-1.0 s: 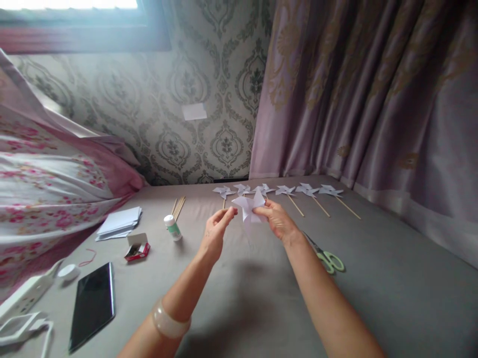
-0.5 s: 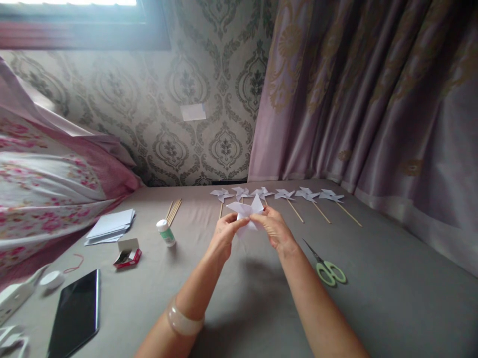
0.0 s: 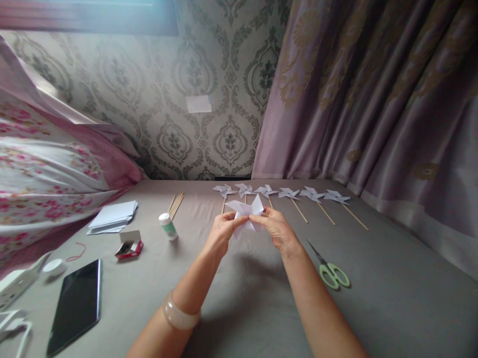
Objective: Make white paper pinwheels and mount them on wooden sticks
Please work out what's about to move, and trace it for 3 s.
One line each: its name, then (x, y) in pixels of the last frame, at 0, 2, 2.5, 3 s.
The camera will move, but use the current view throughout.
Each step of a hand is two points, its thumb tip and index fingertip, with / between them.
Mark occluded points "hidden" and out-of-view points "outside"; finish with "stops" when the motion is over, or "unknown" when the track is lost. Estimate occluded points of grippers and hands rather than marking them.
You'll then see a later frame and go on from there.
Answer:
white paper pinwheel: (248, 214) (227, 235) stops
left hand: (251, 217)/(249, 217) (219, 233)/(223, 234) (222, 239)/(215, 246) (223, 237)/(220, 240)
right hand: (249, 216)/(253, 211) (130, 260)/(127, 265) unknown

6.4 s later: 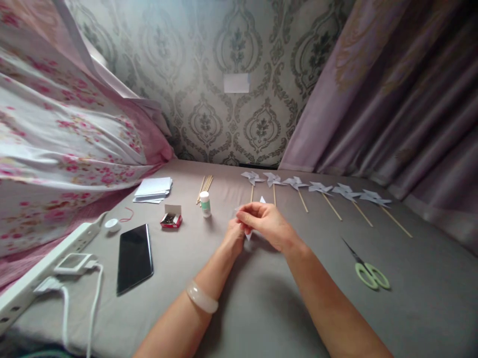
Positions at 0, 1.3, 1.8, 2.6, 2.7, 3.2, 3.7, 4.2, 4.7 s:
white paper pinwheel: (249, 228) (298, 192) stops
left hand: (255, 217)/(259, 229) (301, 197)/(297, 202) (302, 195)/(297, 197) (302, 195)/(297, 198) (301, 196)/(297, 198) (298, 198)/(297, 198) stops
right hand: (233, 214)/(237, 217) (304, 198)/(300, 199) (298, 196)/(295, 198) stops

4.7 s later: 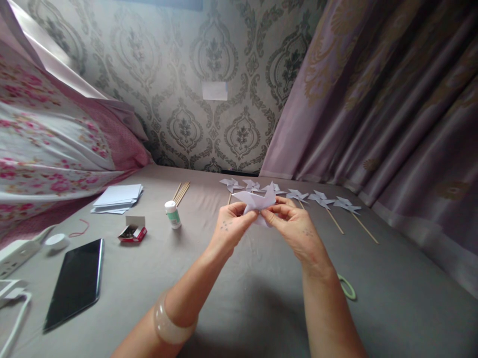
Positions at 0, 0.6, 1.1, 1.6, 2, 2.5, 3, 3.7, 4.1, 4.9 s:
left hand: (262, 212)/(262, 214) (256, 213)/(256, 212) (255, 214)/(254, 214) (254, 213)/(253, 216) (251, 213)/(252, 214) (251, 213)/(252, 214) (251, 213)/(252, 216) (253, 213)/(253, 215) stops
right hand: (261, 209)/(262, 213) (254, 211)/(253, 208) (254, 211)/(253, 210) (253, 211)/(252, 211) (252, 209)/(263, 202) (252, 210)/(253, 210) (253, 211)/(252, 212) stops

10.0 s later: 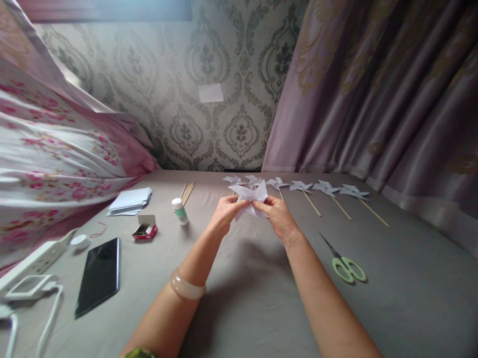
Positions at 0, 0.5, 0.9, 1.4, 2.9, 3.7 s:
white paper pinwheel: (250, 198) (251, 199) (246, 194) (248, 192) (276, 209) (269, 228)
small metal thumbtack: hidden (251, 202) (245, 196) (248, 193) (276, 209) (270, 228)
left hand: (252, 202)/(251, 203) (250, 199)/(250, 202) (244, 191)/(241, 195) (250, 192)/(244, 194) (194, 182)/(196, 186) (183, 220)/(181, 221)
right hand: (251, 201)/(251, 198) (253, 196)/(253, 201) (254, 193)/(254, 195) (245, 202)/(246, 195) (276, 215)/(278, 212) (271, 235)/(270, 230)

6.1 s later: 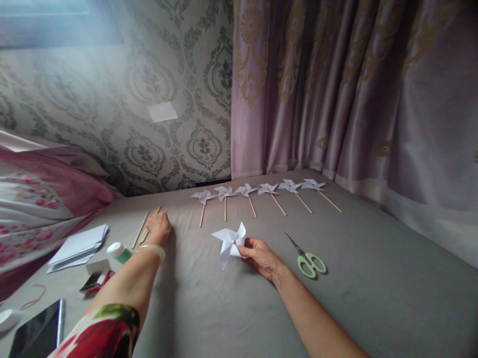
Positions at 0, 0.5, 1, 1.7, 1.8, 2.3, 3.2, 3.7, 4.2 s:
white paper pinwheel: (232, 243) (234, 243) (231, 241) (210, 226) (212, 233) (218, 244) stops
wooden stick: hidden (180, 225) (196, 267) (186, 276) (185, 278) (192, 265) (198, 261) (196, 260) (193, 262)
right hand: (235, 248)/(234, 246) (237, 249)/(238, 244) (237, 240)/(238, 240) (210, 229)/(214, 226) (208, 235)/(215, 234) (204, 243)/(217, 246) (203, 249)/(224, 247) (204, 247)/(220, 249) (206, 242)/(217, 247)

